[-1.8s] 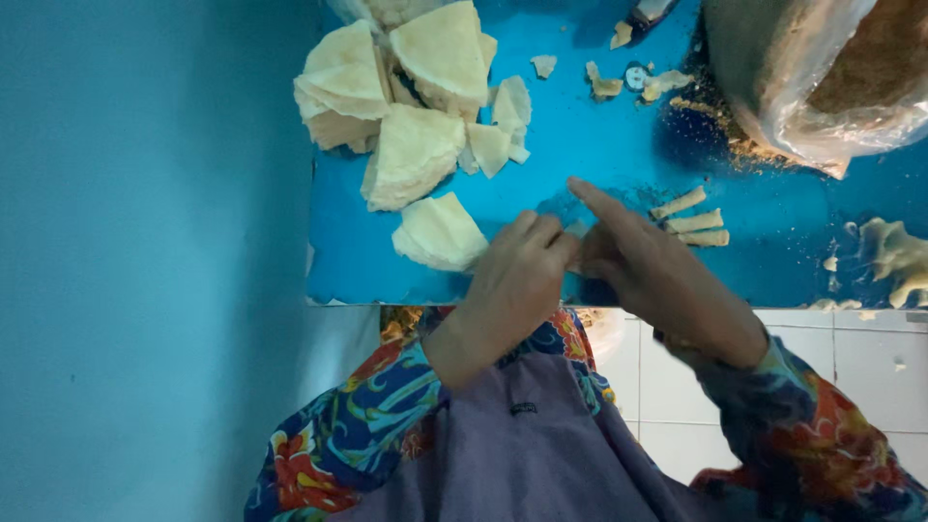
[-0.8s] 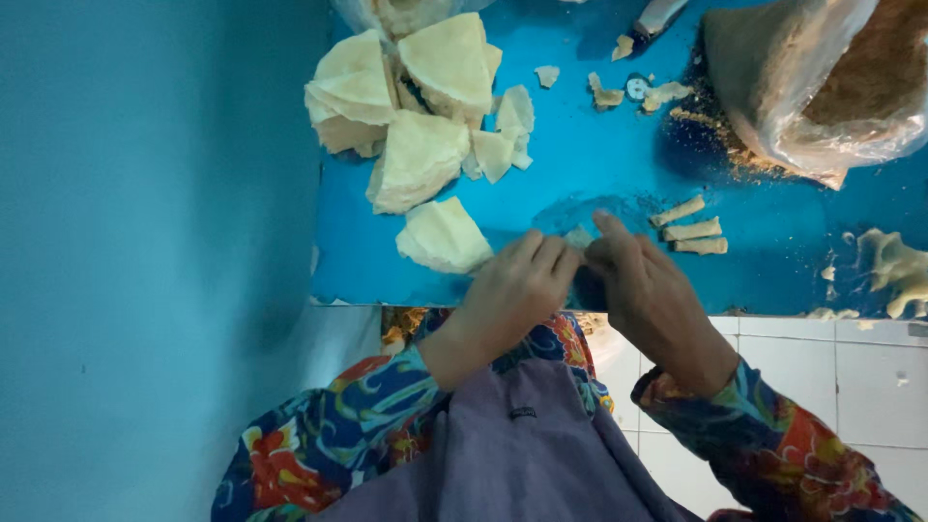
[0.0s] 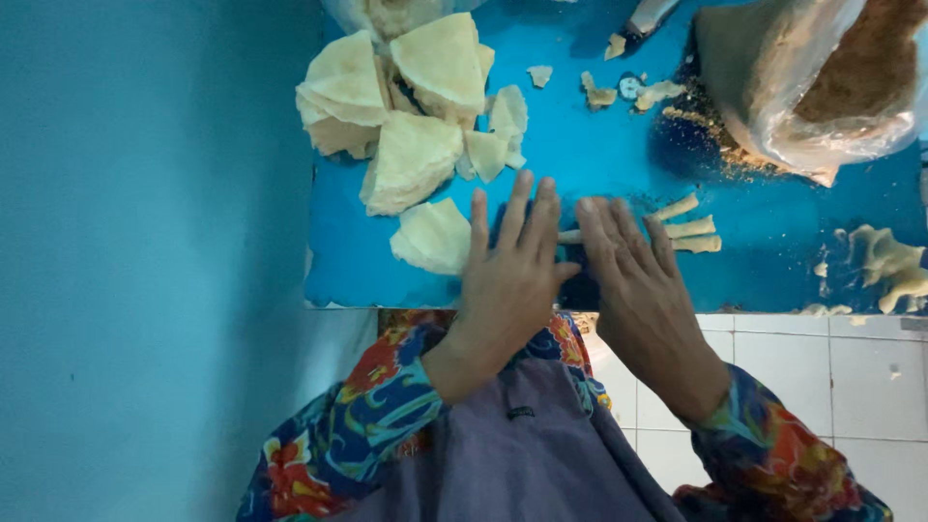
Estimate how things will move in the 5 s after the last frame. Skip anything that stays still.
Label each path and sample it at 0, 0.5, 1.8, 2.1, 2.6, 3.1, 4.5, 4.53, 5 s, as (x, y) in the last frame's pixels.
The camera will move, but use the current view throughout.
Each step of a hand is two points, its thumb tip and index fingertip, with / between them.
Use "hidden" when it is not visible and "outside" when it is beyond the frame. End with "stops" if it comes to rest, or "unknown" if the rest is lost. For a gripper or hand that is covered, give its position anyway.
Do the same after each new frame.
small rolled pastry wrapper: (570, 236) (594, 255) hidden hidden hidden hidden hidden hidden hidden
bunch of small pastry rolls: (690, 226) (690, 226) (747, 312) hidden hidden hidden hidden hidden hidden
small stack of wedge-shaped wrappers: (432, 238) (432, 238) (432, 238) (432, 238) (448, 239) (460, 291) (503, 238) stops
left hand: (577, 268)/(555, 199) (578, 281)/(584, 240) (705, 387)/(704, 307) (473, 303)/(461, 260) (450, 253)/(407, 225) (446, 301)/(432, 267) (472, 234)/(486, 198) (473, 231)/(488, 199) (477, 225)/(491, 200)
right hand: (617, 279)/(587, 212) (720, 251)/(675, 171) (793, 332)/(753, 291) (653, 371)/(638, 343) (594, 363)/(597, 334) (482, 310)/(478, 227) (518, 235)/(534, 150) (520, 233)/(538, 148) (534, 240)/(548, 183)

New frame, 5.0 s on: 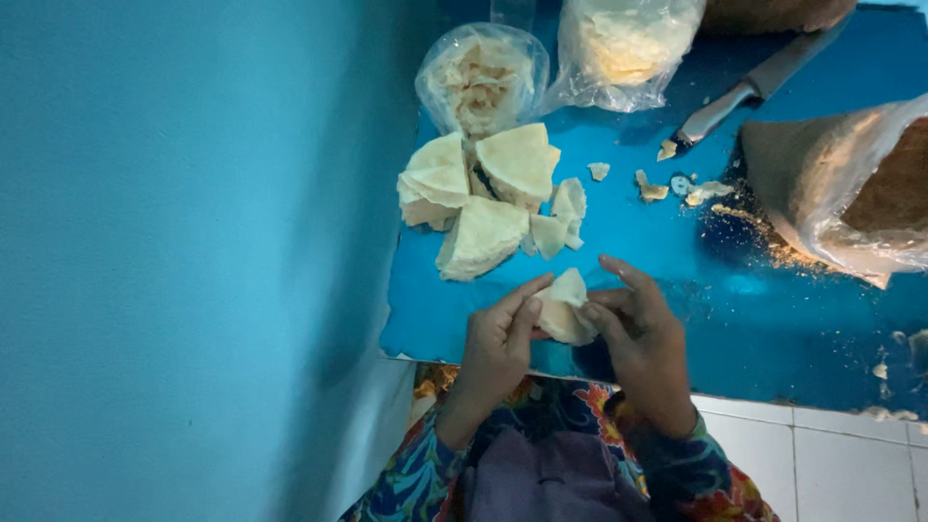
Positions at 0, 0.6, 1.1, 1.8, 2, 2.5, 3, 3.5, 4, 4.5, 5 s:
small stack of wedge-shaped wrappers: (563, 309) (563, 319) (564, 325) (487, 316) stops
single thin wedge-shaped wrapper: hidden hidden (609, 315) (656, 335) stops
left hand: (540, 297)/(552, 277) (546, 306)/(559, 288) (538, 304)/(544, 288) (606, 362)/(623, 343) (619, 368)/(625, 357) (618, 382)/(633, 356) (619, 383)/(632, 357) (619, 385)/(633, 357) (617, 383)/(631, 357) (619, 363)/(613, 330) (626, 354)/(632, 337)
right hand: (589, 315)/(604, 265) (591, 319)/(604, 272) (637, 310)/(646, 274) (754, 365)/(770, 323) outside (860, 396)/(816, 346) (707, 328)/(686, 301) (730, 336)/(682, 311) (684, 355)/(646, 309) (701, 365)/(664, 329) (919, 225)/outside

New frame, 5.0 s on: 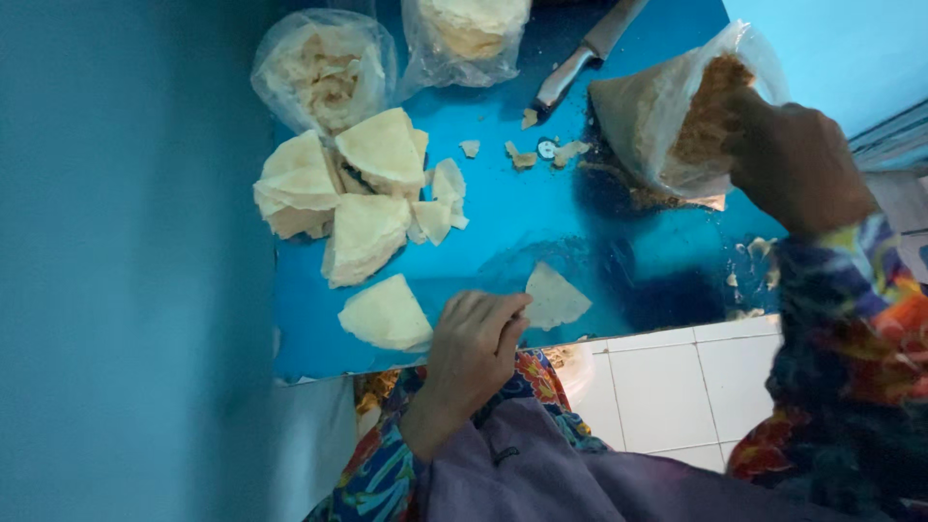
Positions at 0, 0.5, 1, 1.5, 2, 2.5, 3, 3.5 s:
single thin wedge-shaped wrapper: (552, 297) (552, 297) (552, 297) (552, 297) (545, 295) (541, 293) (543, 279) (549, 282)
left hand: (524, 319)/(526, 302) (518, 317)/(520, 302) (510, 321)/(524, 305) (513, 320)/(519, 309) (516, 320)/(526, 303) (526, 333)/(537, 308) (536, 304)/(540, 294) (539, 302)/(540, 289)
right hand: (733, 151)/(738, 111) (697, 139)/(701, 106) (712, 126)/(731, 93) (558, 312)/(542, 292) (589, 303)/(587, 263) (574, 307)/(571, 252) (556, 299)/(537, 228) (565, 295)/(555, 239)

